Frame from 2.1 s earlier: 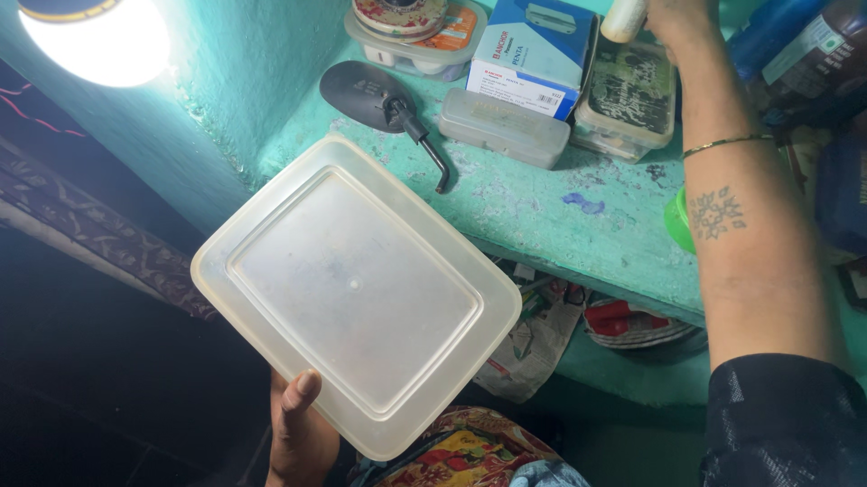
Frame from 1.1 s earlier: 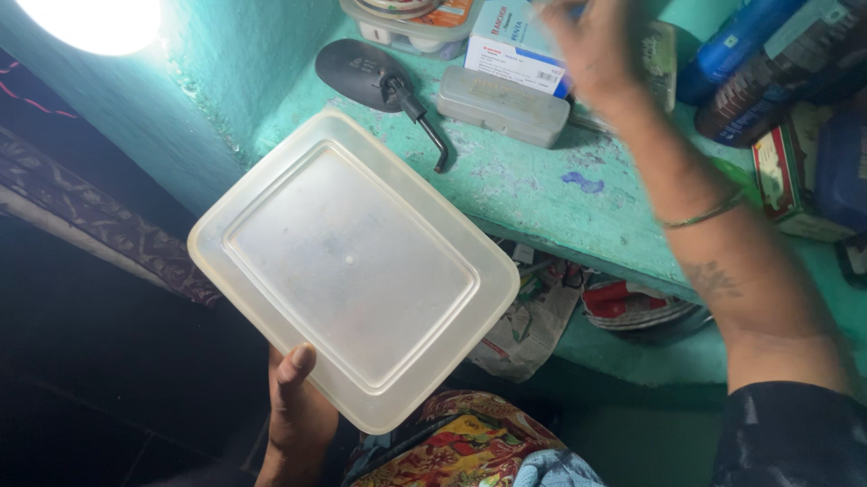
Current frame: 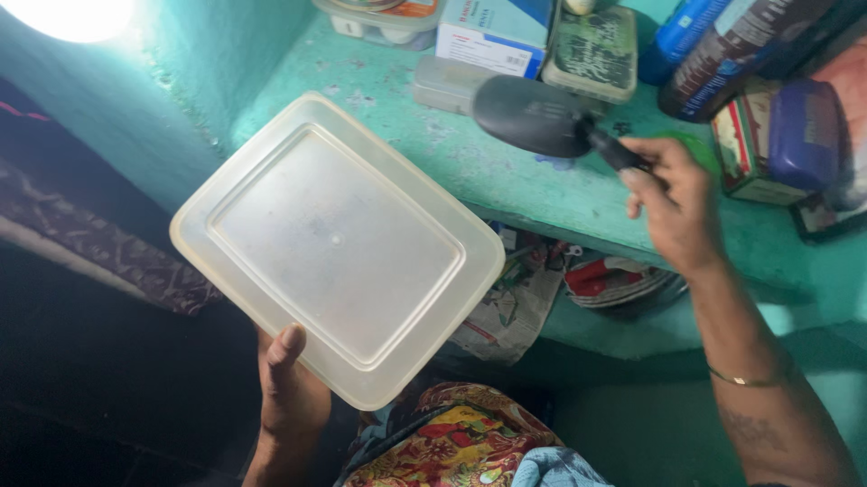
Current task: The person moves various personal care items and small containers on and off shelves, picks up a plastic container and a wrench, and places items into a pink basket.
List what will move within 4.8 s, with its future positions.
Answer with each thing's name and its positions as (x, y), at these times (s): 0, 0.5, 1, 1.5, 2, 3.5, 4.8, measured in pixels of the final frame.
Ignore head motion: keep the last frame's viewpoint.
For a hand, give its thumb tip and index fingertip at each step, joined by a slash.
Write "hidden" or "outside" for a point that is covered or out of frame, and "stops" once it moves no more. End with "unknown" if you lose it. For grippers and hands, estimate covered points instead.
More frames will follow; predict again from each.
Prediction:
large translucent lidded container: (336, 246) (351, 232) (351, 221) (347, 226) (340, 226) (336, 217) (349, 223)
black side-view mirror: (549, 122) (689, 115) (678, 100) (683, 108) (665, 107) stops
gray oblong plastic case: (454, 85) (454, 85) (454, 85) (454, 85) (460, 104) (670, 56) (673, 44)
left hand: (294, 332)/(280, 267) (316, 332)/(289, 261) (316, 318)/(289, 262) (309, 322)/(294, 260) (302, 317)/(289, 255) (302, 309)/(281, 251) (299, 320)/(286, 262)
right hand: (626, 173)/(625, 146) (735, 171)/(744, 157) (723, 163)/(739, 150) (700, 161)/(726, 131) (481, 134)/(494, 78) (680, 101)/(726, 61) outside

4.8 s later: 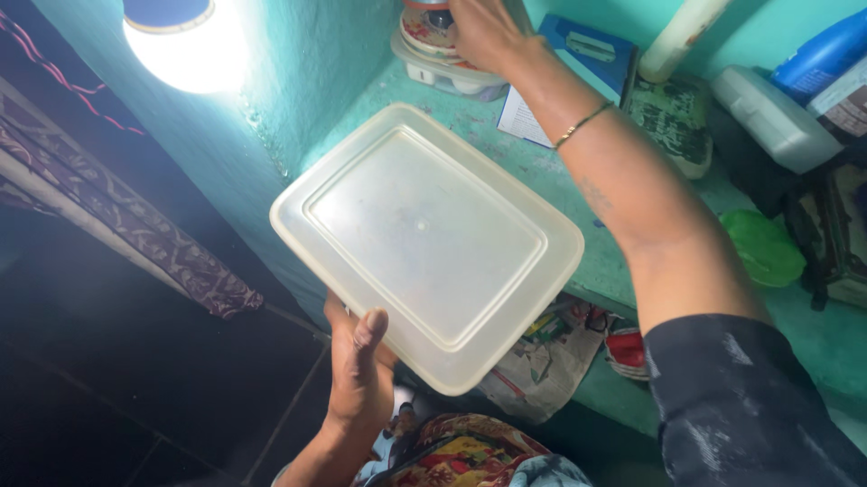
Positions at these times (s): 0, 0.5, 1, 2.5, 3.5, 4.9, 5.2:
large translucent lidded container: (424, 241) (420, 243) (410, 239) (412, 246) (409, 240) (413, 186) (419, 195)
red-rimmed round spool: (425, 5) outside hidden (576, 74) stops
cream patterned spool with dark hub: (431, 34) (431, 34) (431, 34) (429, 25) (614, 6) (609, 46) (634, 26)
left hand: (373, 322)/(357, 268) (367, 319)/(349, 275) (360, 316)/(348, 273) (357, 321)/(343, 274) (348, 316)/(335, 270) (359, 254)/(321, 236) (364, 260)/(320, 240)
right hand: (463, 27)/(449, 7) outside unknown

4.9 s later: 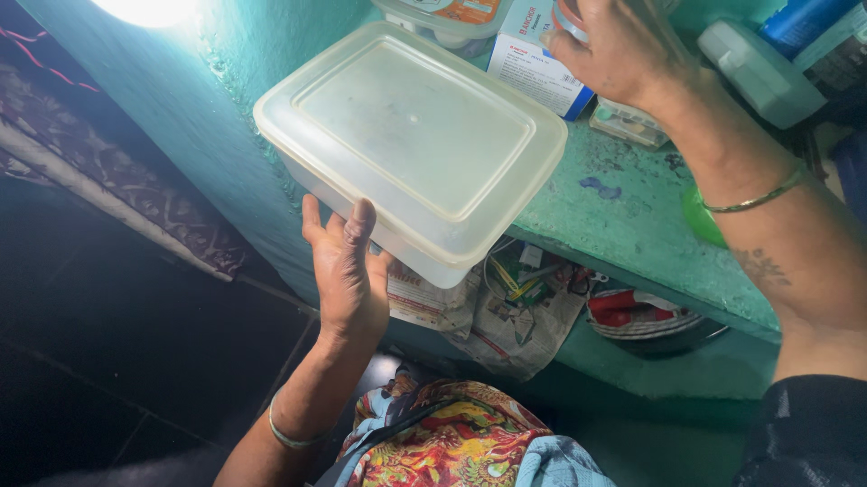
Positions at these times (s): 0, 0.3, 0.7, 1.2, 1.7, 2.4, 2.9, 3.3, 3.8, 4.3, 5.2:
large translucent lidded container: (410, 146) (415, 154) (422, 151) (421, 147) (412, 150) (433, 153) (431, 164) (426, 177) (393, 127) (424, 75) (433, 56)
cream patterned spool with dark hub: (610, 4) (632, 11) stops
Lion dates tub with orange label: (444, 16) (444, 16) outside (510, 5) (620, 16) (658, 206) (639, 211) (632, 206) (624, 194) stops
left hand: (358, 212)/(312, 199) (363, 219)/(312, 203) (371, 222)/(320, 199) (366, 224)/(317, 196) (346, 215)/(307, 193) (345, 175)/(341, 145) (378, 238)/(311, 169) (445, 265)/(420, 207) (366, 177)/(295, 133) (438, 135)/(380, 52) (477, 119)/(472, 50)
right hand: (553, 38)/(567, 9) (476, 44)/outside (477, 29)/outside unknown

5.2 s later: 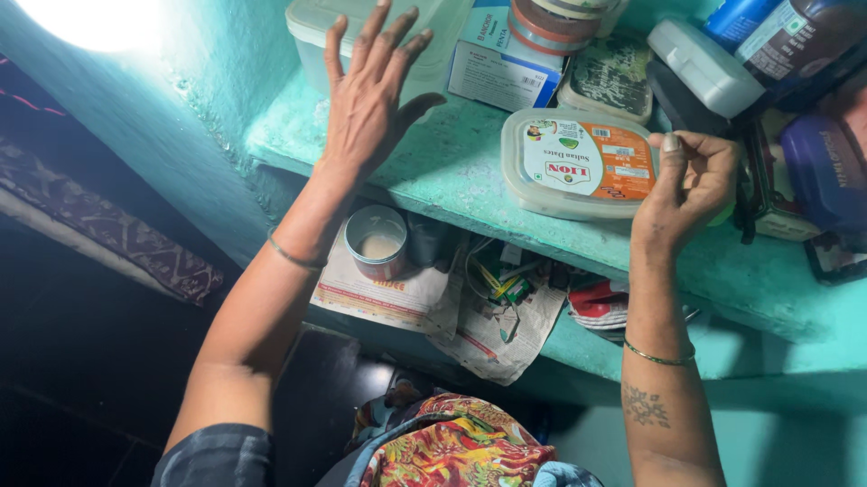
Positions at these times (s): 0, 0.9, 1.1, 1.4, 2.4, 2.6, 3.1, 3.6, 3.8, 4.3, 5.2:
large translucent lidded container: (377, 34) (377, 57) (372, 56) stops
left hand: (436, 103)/(423, 33) (433, 82)/(409, 22) (428, 80)/(409, 23) (426, 83)/(419, 41) (424, 82)/(416, 44) (425, 77)/(417, 45) (424, 72)/(414, 42) (421, 74)/(413, 39) (429, 84)/(413, 32) (436, 100)/(417, 50) (525, 199)/(505, 134)
right hand: (674, 140)/(681, 142) (511, 73)/(526, 42) (444, 72)/(438, 20) (442, 73)/(435, 33) (438, 71)/(440, 47) (437, 65)/(438, 43) (433, 58)/(440, 49) (437, 48)/(435, 38) (449, 67)/(447, 40) (656, 169)/(675, 153) (627, 192)/(655, 175)

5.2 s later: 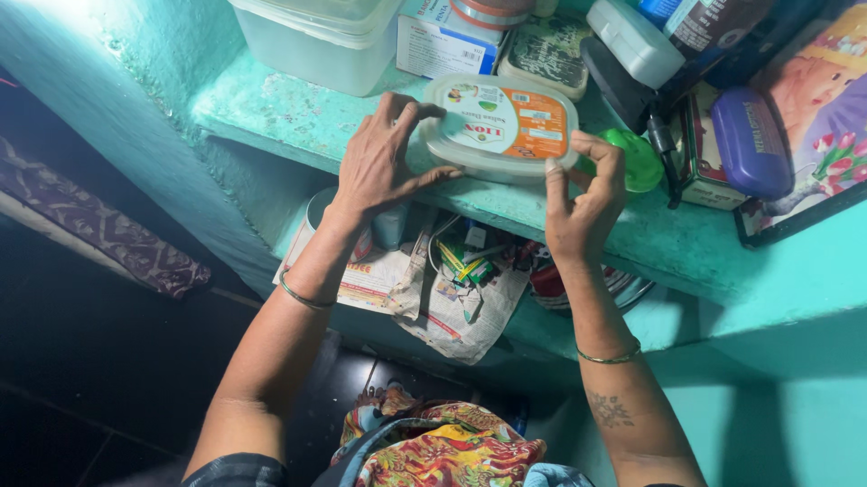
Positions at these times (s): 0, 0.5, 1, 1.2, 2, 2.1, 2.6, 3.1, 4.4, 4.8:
Lion dates tub with orange label: (499, 124) (468, 111) (441, 97) (430, 92) (432, 92) (435, 88) (447, 91) (453, 86) stops
left hand: (459, 172)/(435, 108) (439, 151)/(416, 95) (440, 146)/(412, 97) (439, 142)/(410, 97) (447, 149)/(386, 83) (446, 149)/(385, 83) (433, 148)/(388, 91) (440, 148)/(405, 98) outside outside
right hand: (552, 162)/(575, 143) (531, 166)/(551, 152) (512, 173)/(513, 145) (508, 178)/(505, 140) (522, 168)/(529, 151) (522, 168)/(530, 151) (538, 160)/(547, 153) (557, 254)/(587, 232) outside outside

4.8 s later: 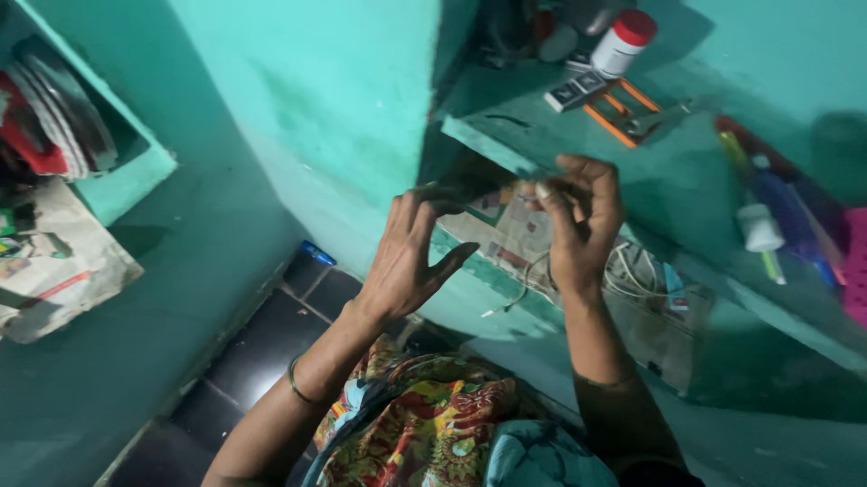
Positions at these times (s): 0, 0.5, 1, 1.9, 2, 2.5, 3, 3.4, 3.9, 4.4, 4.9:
white bottle with red cap: (622, 45) (622, 45) (619, 37) outside outside (294, 241) (80, 371) outside outside outside outside
left hand: (471, 249)/(455, 201) (558, 180)/(558, 118) (570, 178)/(560, 117) (539, 216)/(520, 157) (512, 223)/(490, 167) (353, 288)/(278, 237) (199, 359)/(102, 323) (33, 439)/outside outside outside outside
right hand: (545, 184)/(562, 160) (640, 42)/(689, 10) (595, 50)/(642, 11) outside outside (350, 223)/(362, 161) (139, 364)/(144, 282) outside outside outside outside

